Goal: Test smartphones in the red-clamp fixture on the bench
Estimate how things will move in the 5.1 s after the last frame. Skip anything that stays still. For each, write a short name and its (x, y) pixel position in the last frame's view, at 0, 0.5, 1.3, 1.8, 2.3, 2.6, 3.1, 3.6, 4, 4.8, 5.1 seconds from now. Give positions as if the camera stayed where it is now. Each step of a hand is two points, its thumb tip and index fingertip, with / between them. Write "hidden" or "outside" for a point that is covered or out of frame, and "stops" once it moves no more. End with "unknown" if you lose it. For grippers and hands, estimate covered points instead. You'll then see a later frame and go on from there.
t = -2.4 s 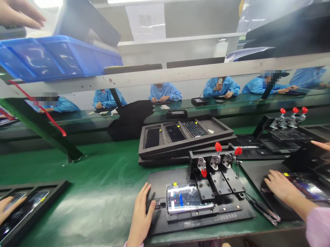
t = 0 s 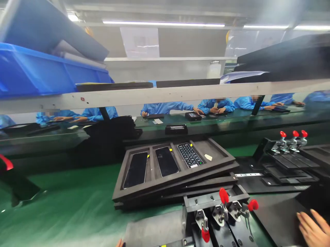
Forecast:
red-handled toggle clamp: (205, 234) (205, 234) (205, 235) (206, 218) (208, 202) stops
red-handled toggle clamp: (224, 196) (224, 196) (224, 196) (224, 196) (224, 196) (224, 196) (224, 197) (239, 245) (225, 228) stops

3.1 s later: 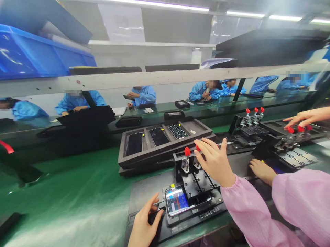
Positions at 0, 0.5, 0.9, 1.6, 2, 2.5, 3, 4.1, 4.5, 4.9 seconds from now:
red-handled toggle clamp: (198, 148) (206, 172) (200, 169) stops
left hand: (160, 209)/(157, 195) (156, 213)/(154, 200) (161, 214)/(161, 199) (171, 215)/(163, 191) (151, 207)/(150, 199) (155, 207)/(153, 200) (155, 207)/(154, 200) (155, 209)/(155, 202) (156, 209)/(155, 202) (160, 211)/(161, 203)
right hand: (198, 151)/(194, 144) (212, 190)/(207, 179) (207, 187)/(198, 175) (230, 204)/(222, 196) (234, 204)/(230, 199) (231, 200)/(226, 195) (230, 198)/(224, 194) (220, 187)/(217, 183) (206, 174)/(208, 165) (199, 173)/(199, 163)

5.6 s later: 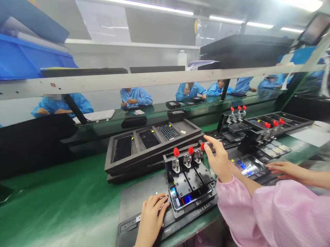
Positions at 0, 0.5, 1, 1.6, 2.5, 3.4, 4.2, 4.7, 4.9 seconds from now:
red-handled toggle clamp: (203, 146) (208, 159) (200, 164) stops
left hand: (166, 205)/(167, 199) (161, 209)/(161, 200) (161, 209)/(161, 199) (174, 208)/(169, 186) (159, 202)/(160, 197) (159, 201)/(161, 196) (160, 202)/(160, 197) (164, 206)/(165, 194) (165, 206)/(166, 192)
right hand: (207, 146)/(205, 137) (211, 166)/(206, 162) (205, 175)/(200, 164) (225, 197)/(216, 183) (216, 202)/(218, 186) (213, 201)/(215, 185) (213, 199)/(212, 186) (209, 180)/(212, 169) (200, 167)/(200, 160)

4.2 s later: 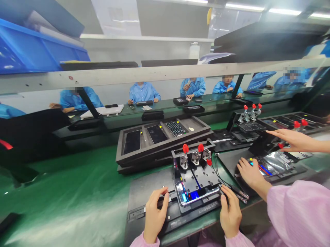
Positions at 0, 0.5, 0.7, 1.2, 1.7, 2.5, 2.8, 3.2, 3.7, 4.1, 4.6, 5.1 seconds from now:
smartphone with yellow tag: (193, 193) (193, 193) (193, 193) (193, 193) (186, 194) (135, 216) (136, 215) (137, 215) (136, 216) (141, 213) (143, 212) (142, 211)
black sliding phone holder: (198, 202) (198, 202) (198, 202) (198, 202) (191, 207) (133, 233) stops
red-handled toggle clamp: (209, 162) (209, 162) (209, 162) (211, 163) (214, 147) stops
left hand: (167, 196)/(168, 191) (172, 200)/(172, 188) (172, 200)/(173, 187) (172, 200)/(173, 187) (164, 203)/(166, 189) (101, 242)/(93, 231) outside outside outside outside outside outside
right hand: (221, 198)/(221, 185) (218, 179)/(222, 169) (209, 165)/(210, 158) (213, 161)/(211, 160) (228, 168)/(226, 159) (140, 237)/(136, 191) outside/(138, 206) (148, 230)/(146, 196) (142, 231)/(142, 212) (157, 193)/(154, 185) (158, 204)/(154, 183) (159, 206)/(154, 184)

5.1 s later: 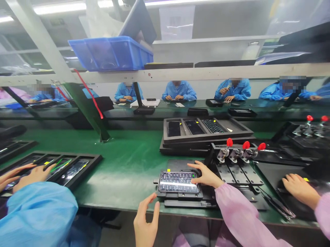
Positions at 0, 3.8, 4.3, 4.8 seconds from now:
smartphone with yellow tag: (178, 182) hidden hidden (142, 138)
black foam tray of phones: (205, 128) hidden hidden (126, 162)
right hand: (194, 183)/(189, 165) (216, 115)/(218, 115) (211, 126)/(209, 125) (202, 131)/(200, 127)

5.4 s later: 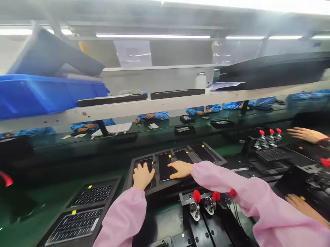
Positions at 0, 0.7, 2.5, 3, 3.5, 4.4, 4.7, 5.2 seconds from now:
black foam tray of white-labelled phones: hidden hidden (236, 137) (217, 129) (202, 145) (177, 161) (174, 164) (177, 159)
right hand: (170, 177)/(168, 167) (166, 180)/(165, 164) (225, 139)/(229, 138) (203, 133)/(206, 131) (179, 151)/(182, 149) (148, 174)/(142, 169) (168, 158)/(169, 155) (162, 161)/(165, 155)

